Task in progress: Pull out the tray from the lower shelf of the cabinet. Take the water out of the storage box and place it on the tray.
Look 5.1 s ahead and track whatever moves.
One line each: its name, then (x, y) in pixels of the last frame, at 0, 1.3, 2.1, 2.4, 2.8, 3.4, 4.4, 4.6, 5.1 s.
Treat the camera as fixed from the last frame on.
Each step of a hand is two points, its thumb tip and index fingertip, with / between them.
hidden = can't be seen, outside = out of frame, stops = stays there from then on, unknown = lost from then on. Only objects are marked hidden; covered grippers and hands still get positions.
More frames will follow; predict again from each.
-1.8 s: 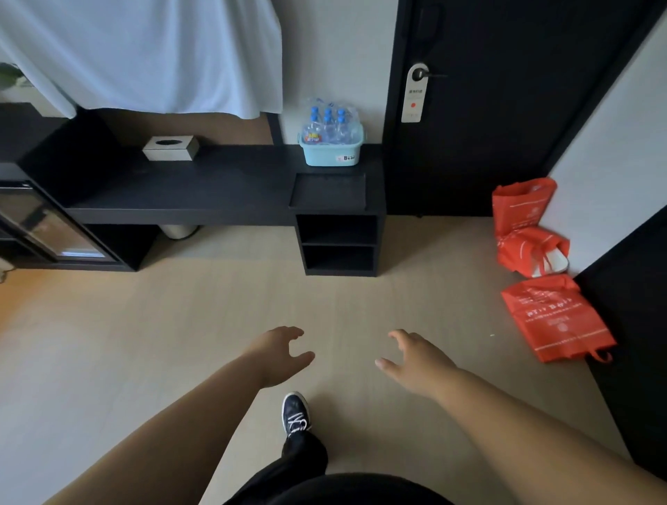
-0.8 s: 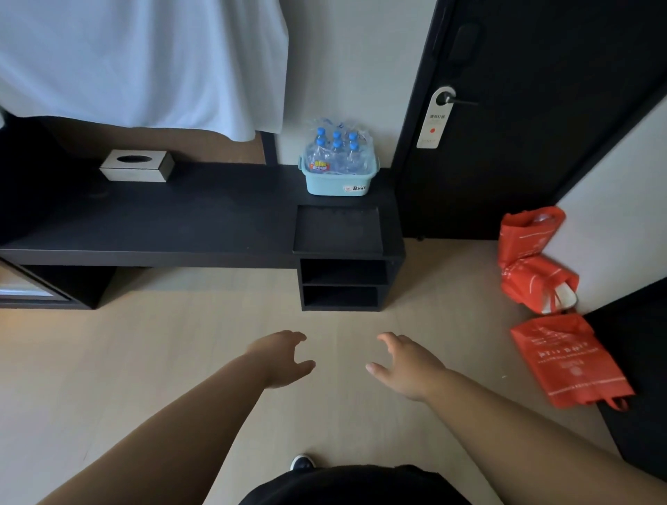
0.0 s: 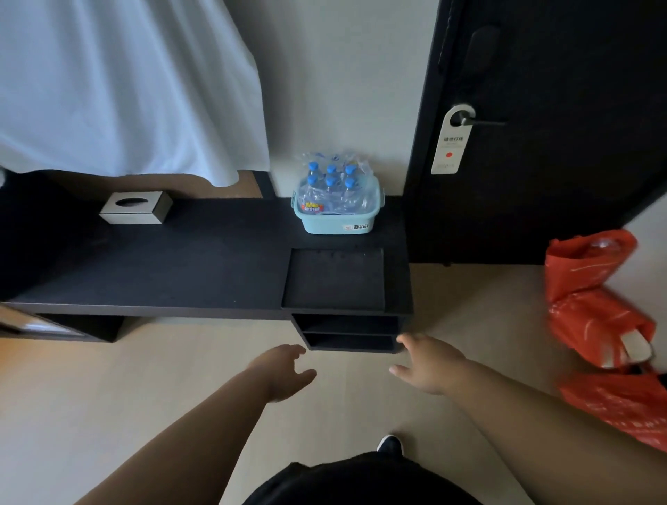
blue-capped water bottle: (312, 198) (312, 198) (312, 198) (312, 198) (315, 195) (313, 192) (298, 164) (299, 202) (292, 252)
blue-capped water bottle: (330, 199) (330, 199) (330, 199) (330, 199) (333, 195) (332, 194) (319, 165) (319, 199) (311, 250)
left hand: (314, 369)/(301, 348) (281, 245)/(277, 240) (302, 193)/(300, 195) (309, 173)/(307, 171) (313, 182)/(312, 178) (311, 182)/(311, 183) (300, 152)/(296, 149) (302, 189)/(296, 189) (297, 238)/(293, 237)
right hand: (389, 364)/(400, 335) (335, 239)/(350, 230) (337, 198)/(349, 193) (331, 177)/(339, 171) (328, 181)/(336, 176) (331, 182)/(334, 182) (315, 148)/(324, 146) (315, 182)/(324, 183) (308, 232)/(315, 233)

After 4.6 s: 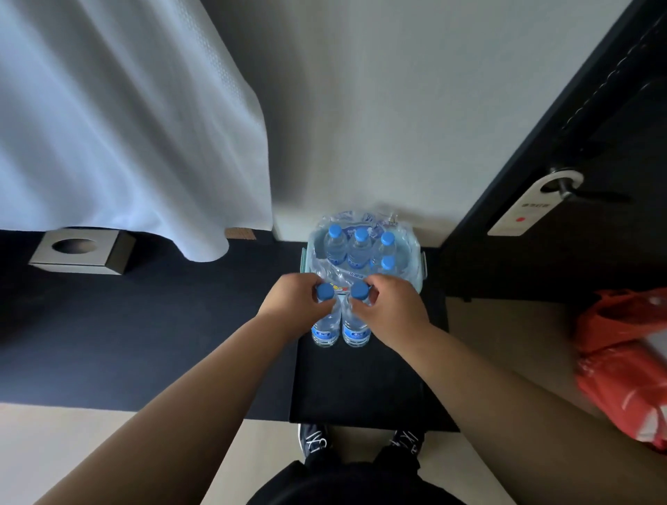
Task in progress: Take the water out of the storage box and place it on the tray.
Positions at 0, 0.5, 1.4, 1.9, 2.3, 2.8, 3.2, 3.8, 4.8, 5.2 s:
blue-capped water bottle: (325, 321) (309, 369) stops
blue-capped water bottle: (356, 320) (335, 368) (332, 368) (338, 378) stops
blue-capped water bottle: (336, 245) (336, 245) (336, 245) (336, 245) (336, 245) (338, 241) (339, 246) (336, 242) (364, 345) (362, 378)
blue-capped water bottle: (360, 249) (360, 249) (360, 249) (360, 249) (360, 249) (359, 246) (355, 248) (362, 245) (395, 347) (389, 385)
left hand: (331, 303)/(321, 301) (316, 348)/(309, 345) (316, 326)/(307, 334) (309, 326)/(300, 332) (322, 281)/(312, 285) (340, 236)/(331, 223) (338, 240)/(333, 230) (338, 233)/(334, 228) (373, 330)/(366, 325) (374, 348)/(366, 344)
right hand: (354, 298)/(368, 302) (334, 349)/(343, 349) (336, 332)/(340, 346) (341, 329)/(351, 333) (356, 288)/(367, 290) (365, 237)/(374, 233) (358, 241)/(366, 233) (362, 234)/(368, 228) (394, 329)/(403, 331) (392, 358)/(398, 360)

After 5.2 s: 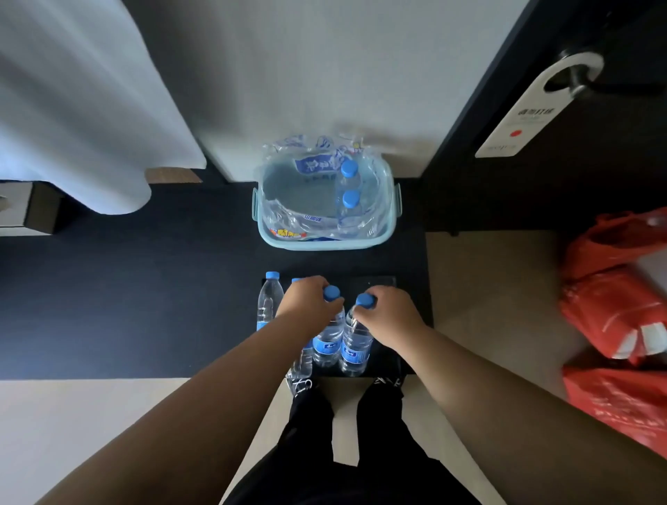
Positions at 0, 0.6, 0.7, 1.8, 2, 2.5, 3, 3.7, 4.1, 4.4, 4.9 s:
blue-capped water bottle: (348, 179) (348, 179) (348, 179) (348, 179) (348, 179) (350, 177) (331, 172) (313, 271) (319, 336) (318, 341) (314, 340)
blue-capped water bottle: (350, 210) (350, 210) (350, 210) (350, 210) (350, 210) (350, 210) (356, 197) (351, 273) (379, 329) (390, 341) (389, 333)
left hand: (338, 300)/(329, 297) (326, 286)/(315, 294) (325, 286)/(318, 300) (320, 198)/(313, 194) (331, 173)/(329, 158) (347, 181)/(350, 162) (332, 167)/(334, 154) (322, 236)/(305, 233) (329, 301)/(317, 301) (329, 295)/(316, 300) (322, 284)/(306, 296)
right hand: (358, 311)/(364, 313) (347, 289)/(353, 298) (350, 290)/(357, 299) (354, 198)/(368, 191) (346, 195)/(365, 179) (341, 199)/(356, 191) (349, 184)/(358, 179) (341, 237)/(364, 245) (369, 297)/(382, 304) (380, 302)/(390, 310) (377, 280)/(387, 290)

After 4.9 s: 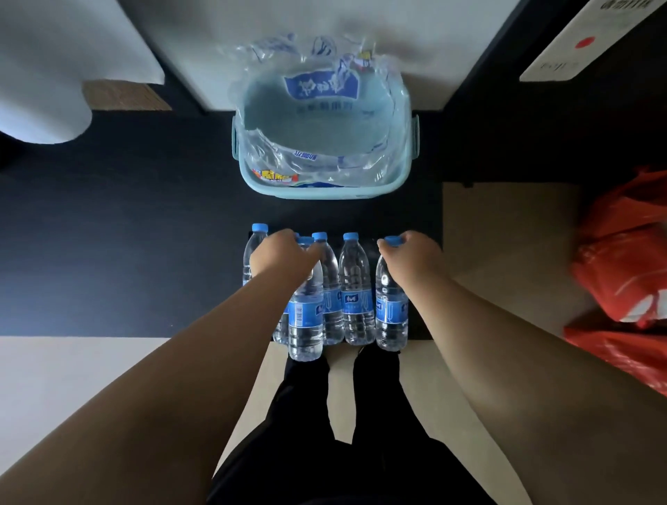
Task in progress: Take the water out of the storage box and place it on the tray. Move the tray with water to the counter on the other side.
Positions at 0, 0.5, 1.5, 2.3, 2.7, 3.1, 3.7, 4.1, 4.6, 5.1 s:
blue-capped water bottle: (252, 260) (252, 260) (252, 260) (252, 260) (252, 260) (208, 291) (11, 298) outside outside outside
blue-capped water bottle: (282, 321) (282, 321) (282, 321) (282, 321) (282, 321) (258, 296) (151, 281) (120, 327) (76, 463) outside
blue-capped water bottle: (331, 294) (331, 294) (331, 294) (331, 294) (331, 294) (320, 292) (267, 260) (247, 272) (183, 359) (35, 458)
blue-capped water bottle: (355, 292) (355, 292) (355, 292) (355, 292) (355, 292) (351, 290) (309, 258) (290, 260) (216, 332) (51, 423)
blue-capped water bottle: (306, 303) (305, 300) (305, 300) (305, 300) (305, 300) (294, 300) (227, 266) (204, 285) (152, 385) (15, 489)
blue-capped water bottle: (392, 298) (389, 292) (389, 292) (389, 292) (389, 292) (388, 288) (360, 256) (343, 245) (250, 303) (56, 391)
left hand: (317, 240)/(298, 254) (309, 250)/(291, 249) (266, 302)/(245, 295) (278, 274)/(252, 294) (277, 275)/(246, 289) (260, 283)/(235, 293) (171, 259)/(148, 268) (139, 295)/(130, 310) (93, 419)/(108, 435) outside
right hand: (382, 237)/(393, 248) (383, 253)/(399, 259) (388, 293)/(410, 287) (372, 268)/(402, 288) (369, 268)/(406, 276) (364, 261)/(405, 267) (331, 235)/(386, 227) (307, 223)/(371, 197) (218, 295)/(269, 263) (33, 385)/(96, 308)

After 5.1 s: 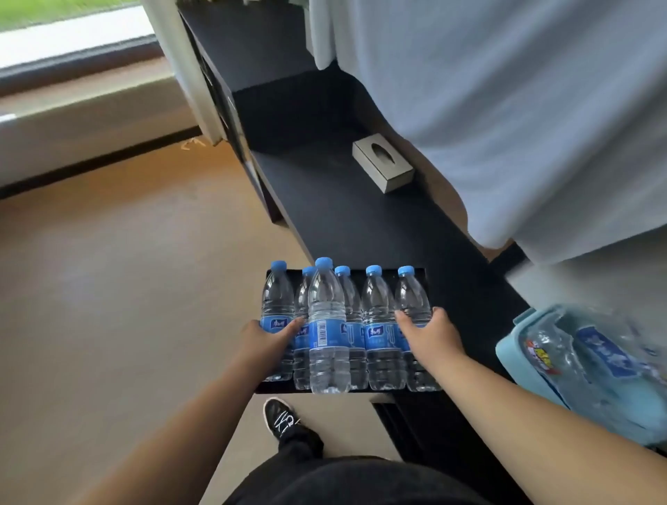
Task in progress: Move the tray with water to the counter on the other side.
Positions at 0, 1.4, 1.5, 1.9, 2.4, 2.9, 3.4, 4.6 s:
blue-capped water bottle: (277, 319) (102, 228) (105, 212) (110, 179) (87, 131) (85, 93) (124, 50) (216, 13)
blue-capped water bottle: (301, 330) (126, 220) (129, 204) (131, 171) (105, 124) (100, 88) (136, 47) (214, 16)
blue-capped water bottle: (352, 329) (158, 191) (161, 175) (160, 141) (130, 100) (121, 68) (158, 30) (218, 12)
blue-capped water bottle: (380, 329) (179, 182) (180, 167) (179, 135) (147, 96) (139, 67) (173, 30) (227, 25)
blue-capped water bottle: (327, 327) (140, 202) (143, 186) (144, 153) (117, 111) (111, 77) (148, 38) (219, 15)
blue-capped water bottle: (415, 328) (161, 134) (164, 115) (160, 76) (114, 31) outside outside outside
left hand: (301, 320)/(286, 337) (109, 199)/(109, 224) (113, 184)/(113, 208) (117, 150)/(116, 173) (91, 104)/(89, 128) (88, 70)/(84, 88) (129, 28)/(124, 46) (215, 7)/(211, 19)
right hand: (398, 311)/(429, 310) (187, 166)/(220, 165) (188, 152)/(220, 152) (184, 120)/(213, 121) (156, 85)/(188, 88) (152, 60)/(181, 68) (185, 27)/(212, 37) (237, 25)/(247, 40)

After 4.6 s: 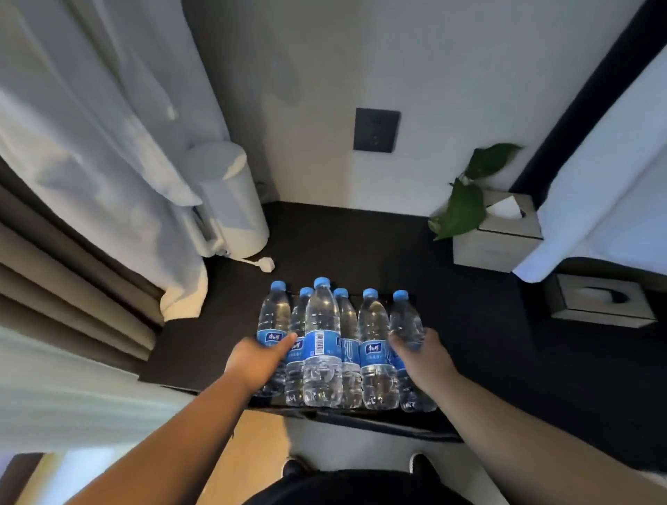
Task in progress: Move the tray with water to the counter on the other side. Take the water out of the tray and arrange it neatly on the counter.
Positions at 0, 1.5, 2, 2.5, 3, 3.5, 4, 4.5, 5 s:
blue-capped water bottle: (273, 335) (277, 336) (277, 334) (277, 338) (275, 315) (281, 259) (302, 208) (309, 201) (312, 198)
blue-capped water bottle: (322, 344) (328, 342) (327, 341) (328, 346) (330, 324) (326, 277) (330, 213) (335, 202) (337, 201)
blue-capped water bottle: (409, 349) (354, 298) stops
left hand: (295, 335)/(279, 354) (290, 314)/(270, 311) (294, 286)/(280, 302) (298, 278)/(282, 299) (296, 257)/(282, 265) (295, 220)/(285, 220) (313, 181)/(297, 179) (322, 174)/(304, 173) (322, 186)/(307, 177)
right hand: (389, 334)/(409, 337) (370, 309)/(377, 316) (334, 278)/(345, 304) (323, 279)/(341, 301) (326, 256)/(344, 275) (319, 221)/(335, 230) (327, 188)/(337, 188) (337, 177)/(342, 177) (336, 199)/(350, 189)

